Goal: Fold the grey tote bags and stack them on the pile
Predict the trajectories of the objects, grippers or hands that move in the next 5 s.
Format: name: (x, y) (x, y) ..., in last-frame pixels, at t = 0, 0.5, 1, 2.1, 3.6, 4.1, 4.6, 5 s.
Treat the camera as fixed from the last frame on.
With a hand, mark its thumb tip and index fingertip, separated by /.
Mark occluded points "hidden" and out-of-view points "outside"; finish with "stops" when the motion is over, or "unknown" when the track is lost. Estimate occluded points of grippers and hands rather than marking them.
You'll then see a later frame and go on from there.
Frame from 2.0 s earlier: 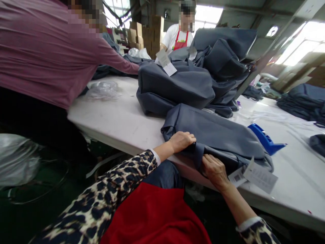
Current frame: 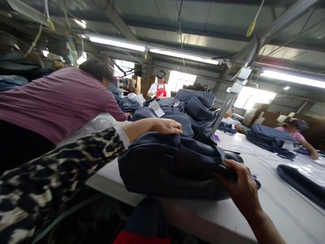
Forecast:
grey tote bag with clear plastic packet: (178, 166) (186, 175) (186, 179) (188, 177) (193, 188) (187, 186) (187, 188) (187, 188)
left hand: (182, 133)/(177, 137) (190, 161)/(195, 160) (205, 165)/(199, 166) (207, 159)/(200, 156) (188, 151)/(180, 151) (177, 152)/(174, 154) (175, 151)/(172, 154) (174, 150)/(171, 149)
right hand: (217, 173)/(225, 161) (223, 185)/(226, 178) (226, 194)/(227, 189) (214, 169)/(217, 161) (206, 165)/(209, 169) (193, 160)/(198, 164) stops

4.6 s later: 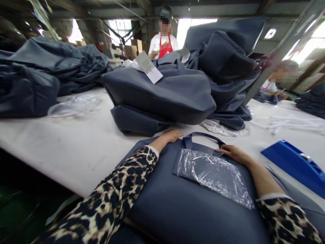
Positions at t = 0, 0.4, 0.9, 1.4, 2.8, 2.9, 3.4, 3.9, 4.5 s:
grey tote bag with clear plastic packet: (203, 193) (204, 193) (202, 180) (203, 200) (210, 197) (210, 199) (210, 199) (219, 212) (204, 208)
left hand: (184, 134)/(179, 139) (182, 134)/(178, 131) (209, 146)/(206, 142) unknown
right hand: (215, 150)/(222, 155) (215, 151)/(222, 154) (216, 151)/(221, 154) (243, 183)/(239, 165) (211, 186)/(206, 167) (210, 186)/(205, 167) (211, 185)/(206, 166) (219, 204)/(216, 179) outside

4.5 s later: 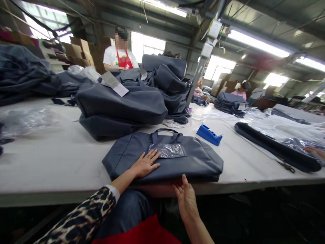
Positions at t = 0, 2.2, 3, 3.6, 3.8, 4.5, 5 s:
grey tote bag with clear plastic packet: (165, 158) (235, 134) stops
grey tote bag with paper tags: (122, 103) (141, 108) (183, 156) (171, 153) stops
left hand: (160, 165)/(161, 153) (143, 103)/(142, 105) (151, 167)/(150, 158) (133, 164)/(140, 158) (132, 164)/(136, 167) (133, 174)/(147, 168) (135, 178)/(148, 169)

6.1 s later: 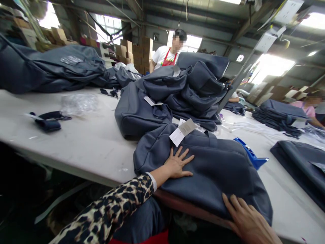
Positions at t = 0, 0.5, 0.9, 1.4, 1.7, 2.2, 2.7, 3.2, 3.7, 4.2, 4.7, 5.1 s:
grey tote bag with paper tags: (201, 169) (200, 169) (197, 169) (195, 170) (195, 170) (204, 165) (202, 168) (187, 163) (188, 164) (187, 167) (192, 166) (225, 180)
right hand: (230, 208)/(221, 193) (209, 164)/(211, 152) (207, 167)/(209, 154) (206, 167)/(207, 156) (206, 167)/(208, 156) (190, 169)/(189, 157) (189, 168)/(188, 157) (226, 177)/(227, 166) (224, 176)/(225, 166) (274, 210)/(264, 195) (274, 206)/(270, 203) (229, 214)/(223, 192)

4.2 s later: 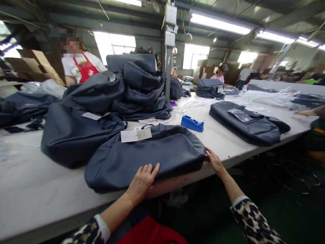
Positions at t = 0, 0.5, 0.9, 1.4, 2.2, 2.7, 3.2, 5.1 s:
grey tote bag with paper tags: (147, 157) (151, 154) (177, 149) (159, 156) (156, 154) (153, 157) (152, 155) (150, 163)
left hand: (152, 181)/(159, 164) (161, 169)/(166, 162) (179, 174)/(177, 168) (136, 181)/(136, 174) (114, 178)/(111, 179) (103, 184)/(102, 183) (110, 182)/(113, 179) (106, 167)/(108, 171)
right hand: (208, 150)/(203, 145) (205, 148)/(206, 147) (186, 170)/(180, 159) (153, 174)/(146, 166) (155, 174)/(146, 167) (154, 181)/(143, 173) (144, 189)/(143, 170) (155, 184)/(159, 181)

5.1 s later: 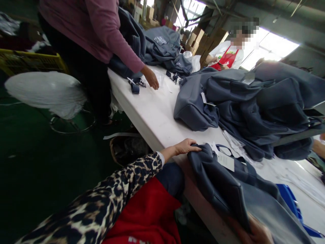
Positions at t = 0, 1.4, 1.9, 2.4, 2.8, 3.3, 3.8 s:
grey tote bag with paper tags: (244, 200) (236, 187) (224, 179) (243, 178) (289, 215) outside outside
left hand: (204, 151)/(197, 151) (201, 175)/(197, 157) (207, 175)/(197, 155) (229, 168)/(226, 167) (248, 195)/(237, 198) (276, 203)/(280, 201) (281, 213)/(272, 210)
right hand: (226, 216)/(224, 214) (218, 176)/(217, 165) (208, 132)/(214, 141) (255, 123)/(262, 138) outside unknown

